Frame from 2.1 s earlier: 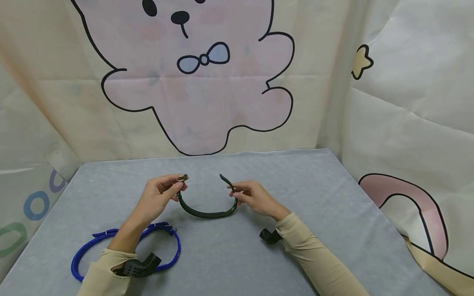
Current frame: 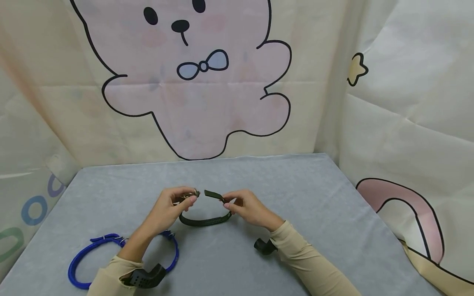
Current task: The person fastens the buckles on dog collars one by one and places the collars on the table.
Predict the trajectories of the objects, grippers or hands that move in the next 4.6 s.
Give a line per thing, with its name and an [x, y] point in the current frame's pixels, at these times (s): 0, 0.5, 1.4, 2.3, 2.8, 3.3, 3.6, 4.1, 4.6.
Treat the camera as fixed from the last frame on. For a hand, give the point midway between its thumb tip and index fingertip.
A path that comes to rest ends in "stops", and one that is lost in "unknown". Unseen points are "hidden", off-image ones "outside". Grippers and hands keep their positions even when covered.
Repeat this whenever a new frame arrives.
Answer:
left hand: [200, 197] [203, 199] [209, 202] [216, 213] [216, 212] [212, 205] stops
right hand: [224, 204] [223, 206] [219, 209] [214, 210] [215, 206] [225, 197] [222, 197] [220, 201] [218, 205]

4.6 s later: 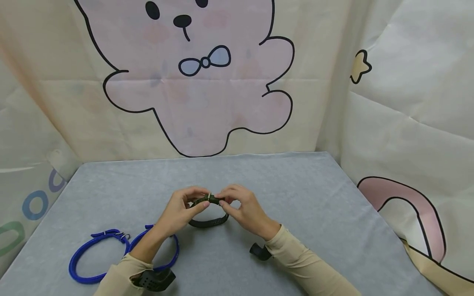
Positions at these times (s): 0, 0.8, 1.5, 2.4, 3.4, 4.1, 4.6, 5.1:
left hand: [213, 200] [218, 206] [220, 211] [220, 203] [221, 207] [217, 205] [216, 205] [215, 202]
right hand: [219, 202] [214, 203] [221, 197] [231, 183] [220, 197] stops

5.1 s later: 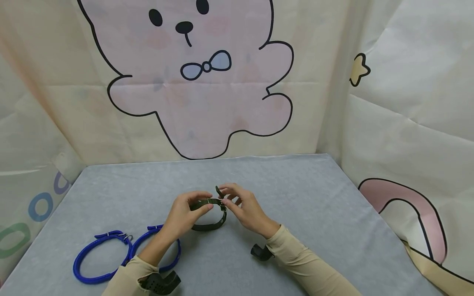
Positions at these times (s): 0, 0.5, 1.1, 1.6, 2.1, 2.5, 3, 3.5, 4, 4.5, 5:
dark green dog collar: [209, 214] [208, 214] [207, 214] [207, 214] [207, 213] [210, 212] [208, 216] [208, 224] [206, 235] [205, 240] [205, 240]
left hand: [216, 203] [215, 203] [215, 202] [216, 203] [211, 196] [206, 199] [201, 203] [200, 211] [200, 220] [199, 226] [198, 228]
right hand: [223, 196] [220, 199] [220, 201] [219, 204] [219, 200] [225, 194] [222, 199] [221, 207] [219, 217] [217, 224] [218, 225]

